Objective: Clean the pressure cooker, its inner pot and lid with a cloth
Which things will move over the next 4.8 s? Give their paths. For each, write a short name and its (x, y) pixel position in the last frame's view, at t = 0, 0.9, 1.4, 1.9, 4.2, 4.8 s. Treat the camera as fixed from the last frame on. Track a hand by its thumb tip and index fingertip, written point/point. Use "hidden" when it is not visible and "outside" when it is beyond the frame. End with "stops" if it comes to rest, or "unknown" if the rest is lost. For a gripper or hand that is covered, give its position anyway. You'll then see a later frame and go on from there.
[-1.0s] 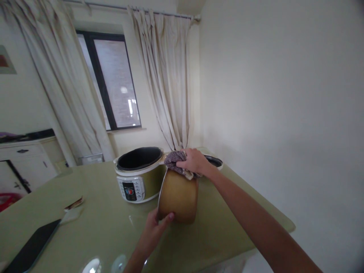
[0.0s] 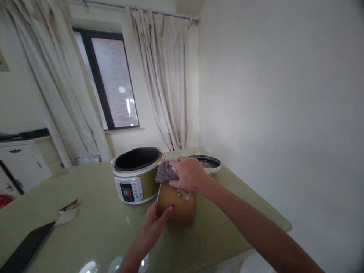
golden inner pot: (179, 201) (174, 200) (178, 198) (178, 194) (178, 175) (179, 180)
grey-purple cloth: (168, 173) (178, 163) (170, 167) (175, 163) (182, 194) (198, 186)
left hand: (173, 204)/(173, 200) (171, 218)/(168, 213) (174, 205)/(169, 191) (176, 213)/(173, 203) (192, 195)/(190, 188) (187, 199)/(188, 189)
right hand: (169, 179)/(172, 165) (176, 163)/(181, 163) (170, 174)/(172, 163) (175, 168)/(175, 159) (185, 197)/(180, 188) (196, 183)/(195, 176)

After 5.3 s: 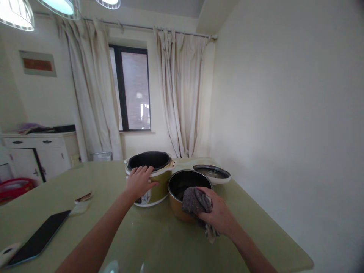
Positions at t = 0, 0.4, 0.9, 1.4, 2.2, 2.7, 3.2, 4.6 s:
golden inner pot: (187, 190) (187, 190) (182, 181) (172, 168) (166, 157) stops
grey-purple cloth: (197, 205) (190, 202) (172, 196) (168, 176) (186, 150) (171, 183) (185, 185) (183, 179)
green and white pressure cooker body: (149, 179) (143, 183) (132, 191) (125, 196) (160, 200) (166, 199) (170, 199) (171, 197)
left hand: (156, 181)/(153, 171) (154, 182)/(150, 175) (141, 195)/(137, 186) (129, 205)/(121, 196) (168, 205)/(159, 201) unknown
right hand: (200, 213)/(196, 189) (194, 211)/(189, 191) (174, 206)/(173, 184) (168, 183)/(167, 170) (185, 152)/(186, 142) (163, 187)/(158, 183) (184, 184)/(180, 188) (182, 180)/(180, 183)

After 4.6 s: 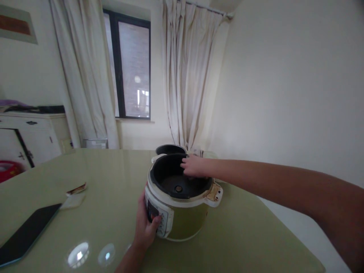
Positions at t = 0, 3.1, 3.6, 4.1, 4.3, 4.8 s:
grey-purple cloth: (191, 176) (171, 158) (177, 182) (168, 183) (174, 183) (158, 178)
right hand: (189, 176)/(188, 181) (174, 178)/(172, 182) (171, 183)/(170, 181) (164, 194)/(161, 174) (172, 191)/(169, 179) (158, 184)/(156, 171)

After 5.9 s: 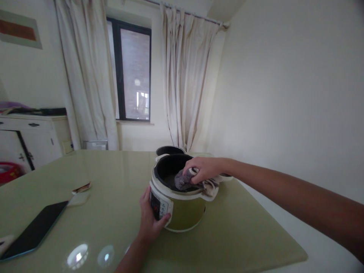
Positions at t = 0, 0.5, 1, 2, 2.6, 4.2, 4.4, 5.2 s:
grey-purple cloth: (192, 180) (192, 184) (168, 155) (189, 186) (175, 155) (154, 172) (201, 186) (159, 163)
right hand: (192, 183)/(181, 179) (192, 184)/(187, 184) (173, 175)/(173, 177) (190, 187)/(183, 190) (175, 175)/(173, 177) (151, 174)/(148, 164) (198, 185)/(186, 178) (153, 163)/(150, 158)

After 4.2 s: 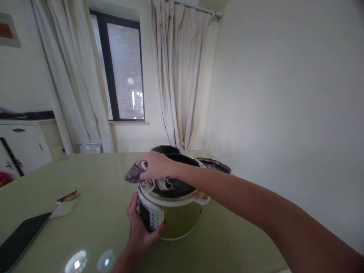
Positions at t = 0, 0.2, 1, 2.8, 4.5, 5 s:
grey-purple cloth: (143, 175) (194, 188) (149, 166) (185, 167) (193, 168) (188, 184)
right hand: (140, 178)/(137, 168) (191, 188)/(178, 180) (142, 166)/(139, 161) unknown

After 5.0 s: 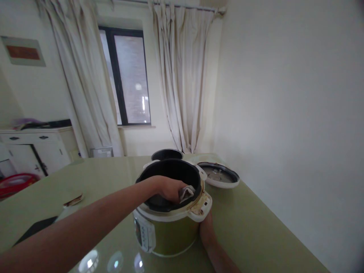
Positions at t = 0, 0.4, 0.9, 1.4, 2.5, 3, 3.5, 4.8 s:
grey-purple cloth: (186, 193) (177, 194) (184, 176) (188, 191) (182, 165) (162, 170) (170, 166) (167, 183)
green and white pressure cooker body: (170, 207) (168, 207) (167, 208) (167, 207) (166, 209) (159, 212) (161, 206) (161, 205)
left hand: (176, 204)/(187, 202) (164, 202)/(175, 196) (179, 169)/(181, 162) (182, 202)/(192, 203) (182, 166)/(180, 157) (157, 173)/(162, 157) (165, 162)/(169, 155) (170, 199)/(170, 188)
right hand: (203, 202)/(201, 190) (203, 201)/(201, 190) (204, 201)/(201, 190) (204, 200)/(200, 190) (203, 200)/(198, 188) (198, 201)/(196, 188) (202, 216)/(207, 193) (187, 215)/(194, 195)

